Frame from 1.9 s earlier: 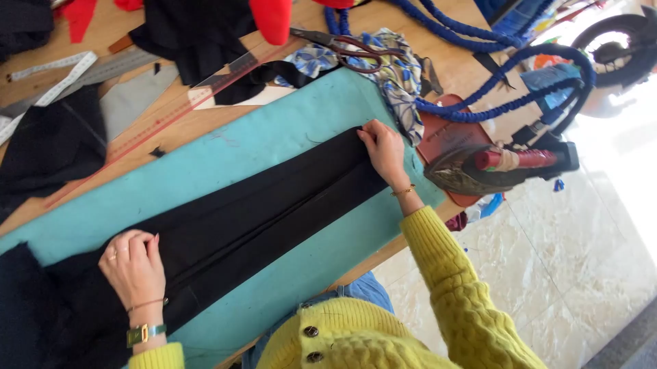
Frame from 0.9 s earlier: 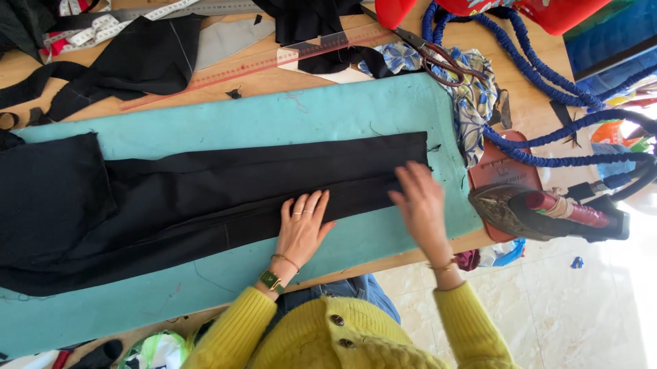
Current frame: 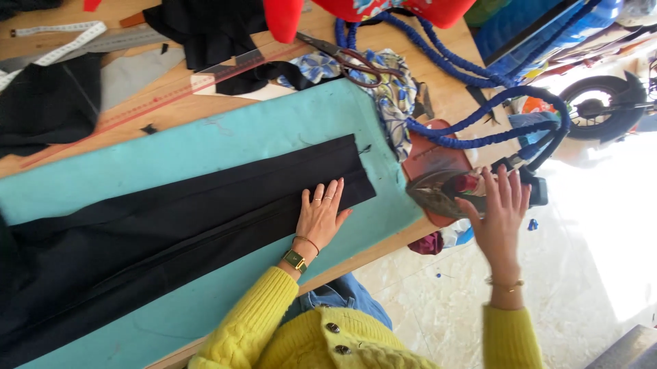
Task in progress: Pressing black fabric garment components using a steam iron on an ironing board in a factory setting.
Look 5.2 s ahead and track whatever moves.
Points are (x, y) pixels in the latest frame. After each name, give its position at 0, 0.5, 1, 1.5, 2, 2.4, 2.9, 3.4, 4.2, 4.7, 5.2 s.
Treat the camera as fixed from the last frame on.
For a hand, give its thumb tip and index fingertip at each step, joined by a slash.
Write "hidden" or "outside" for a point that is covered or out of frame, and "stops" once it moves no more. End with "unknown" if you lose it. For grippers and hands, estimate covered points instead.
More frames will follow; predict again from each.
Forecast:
steam iron with red handle and blue hose: (472, 191) (477, 190) (479, 189) (479, 190) (476, 189) (474, 190) (471, 190) (476, 163) (392, 169) (311, 197) (231, 228)
left hand: (350, 210)/(342, 179) (365, 203)/(358, 173) (363, 202)/(358, 174) (363, 202)/(358, 175) (363, 206)/(355, 180) (360, 209)/(353, 182) (362, 211)/(353, 183) (362, 211)/(354, 183) (319, 218)/(296, 200) (237, 244)/(205, 236) (155, 272)/(118, 267)
right hand: (454, 203)/(484, 170) (457, 200)/(464, 177) (456, 199)/(465, 174) (456, 199)/(467, 172) (461, 197)/(466, 168) (462, 200)/(469, 178) (460, 201)/(460, 170) (477, 162)/(471, 124) (384, 184)/(380, 157) (302, 213)/(297, 186) (216, 243)/(215, 212)

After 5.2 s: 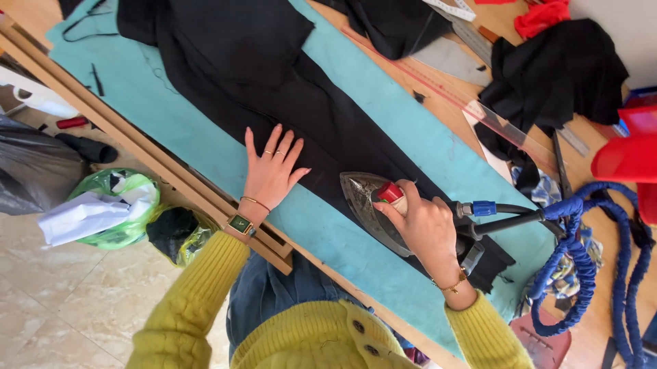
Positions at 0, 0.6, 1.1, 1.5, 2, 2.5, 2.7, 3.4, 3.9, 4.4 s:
steam iron with red handle and blue hose: (400, 213) (379, 194) (375, 193) (374, 194) (373, 201) (303, 133) (301, 133) (298, 128) (312, 130) (310, 105)
left hand: (312, 167)/(302, 138) (258, 127)/(246, 95) (226, 104)/(220, 78) (288, 164)/(290, 134) (271, 141)/(260, 107) (243, 110)/(240, 91) (225, 111)/(226, 94) (265, 175)/(278, 174) (271, 185)/(280, 189) (274, 187)/(285, 190)
right hand: (380, 208)/(400, 191) (359, 192)/(382, 174) (359, 192)/(383, 171) (361, 196)/(379, 172) (362, 209)/(377, 182) (282, 126)/(304, 108) (280, 126)/(301, 107) (266, 115)/(298, 91) (269, 113)/(304, 94) (398, 133)/(399, 97)

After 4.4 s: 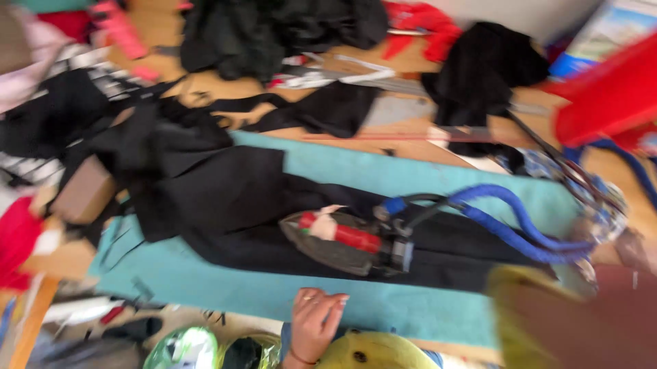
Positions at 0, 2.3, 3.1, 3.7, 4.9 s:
steam iron with red handle and blue hose: (344, 241) (337, 240) (363, 252) (316, 241) (402, 259)
left hand: (339, 302)/(347, 298) outside (275, 250)/(260, 230) (263, 248)/(256, 233) (320, 256)/(316, 235)
right hand: (422, 230)/(403, 197) (330, 255)/(320, 217) (345, 262)/(335, 232) (289, 245)/(284, 214) (382, 268)/(387, 246)

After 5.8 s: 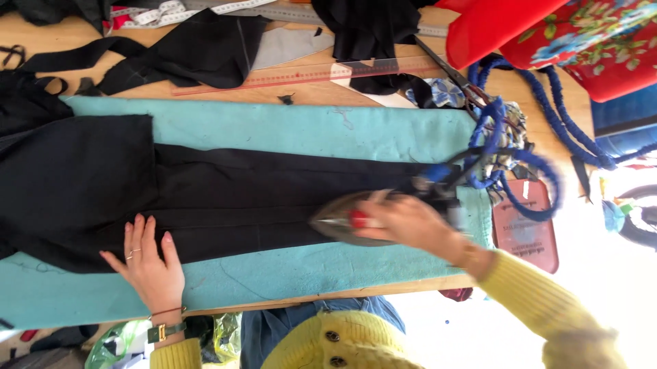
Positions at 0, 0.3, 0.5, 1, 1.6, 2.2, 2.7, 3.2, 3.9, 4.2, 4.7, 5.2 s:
steam iron with red handle and blue hose: (378, 218) (415, 215) (389, 218) (324, 220) (463, 214) (434, 214) (389, 218) (416, 219) (350, 225) (251, 231) (286, 226) (441, 213)
left hand: (164, 234)/(152, 220) (166, 233)/(153, 221) (164, 234)/(153, 221) (161, 233)/(151, 220) (182, 230)/(172, 216) (291, 238)/(288, 210) (279, 238)/(266, 209) (269, 235)/(254, 210) (187, 237)/(163, 224) (153, 239)/(132, 224) stops
right hand: (361, 231)/(364, 208) (402, 230)/(406, 207) (371, 231)/(377, 205) (289, 239)/(305, 207) (450, 229)/(449, 205) (416, 238)/(418, 208) (355, 231)/(373, 210) (389, 234)/(397, 205) (335, 240)/(338, 211) (228, 240)/(234, 207) (268, 238)/(275, 207) (436, 224)/(438, 199)

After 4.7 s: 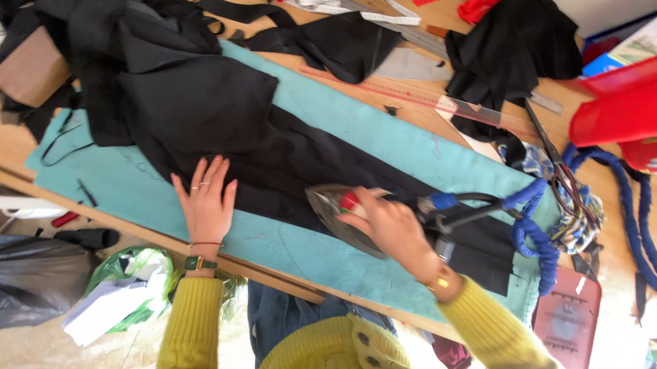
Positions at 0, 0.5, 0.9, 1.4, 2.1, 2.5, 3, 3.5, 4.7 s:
black trousers: (277, 162) (277, 162) (277, 162) (277, 162) (277, 162) (277, 162) (280, 166) (264, 196) (269, 179)
steam iron with red handle and blue hose: (368, 217) (499, 269) (455, 252) (536, 290) (589, 334) (591, 341) stops
left hand: (236, 181)/(227, 161) (234, 181)/(228, 163) (231, 179)/(225, 163) (226, 179)/(220, 160) (224, 180)/(219, 161) (208, 203)/(197, 178) (137, 175)/(141, 170) (106, 48)/(108, 69) (183, 148)/(182, 148)
right hand: (342, 222)/(358, 197) (489, 278)/(498, 255) (436, 263)/(445, 236) (535, 284)/(531, 271) (612, 318)/(605, 313) (478, 305)/(483, 285) (529, 287)/(524, 280) (518, 256)/(513, 259) (492, 252)/(496, 253)

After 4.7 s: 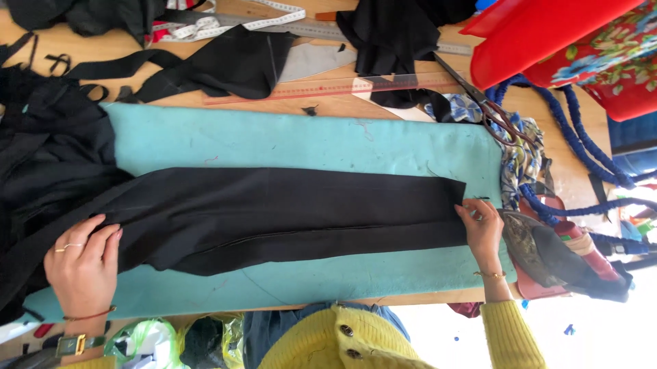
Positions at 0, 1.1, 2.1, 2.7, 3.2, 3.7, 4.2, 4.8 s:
black trousers: (226, 218) (189, 283) (215, 229) stops
steam iron with red handle and blue hose: (565, 256) (565, 256) (565, 256) (565, 256) (565, 256) (568, 250) (525, 243) (456, 226)
left hand: (117, 228)/(116, 228) (26, 192)/(31, 193) (374, 278)/(377, 255) (422, 258)/(418, 223) (442, 254)/(432, 221) (452, 254)/(441, 220) (450, 252)/(439, 220) (351, 236)/(330, 211)
right hand: (458, 207)/(462, 206) (484, 232)/(478, 235) (417, 224)/(415, 210) (456, 218)/(457, 208) (466, 219)/(464, 209) (566, 237)/(565, 225) (509, 245)/(515, 228) (435, 238)/(441, 214)

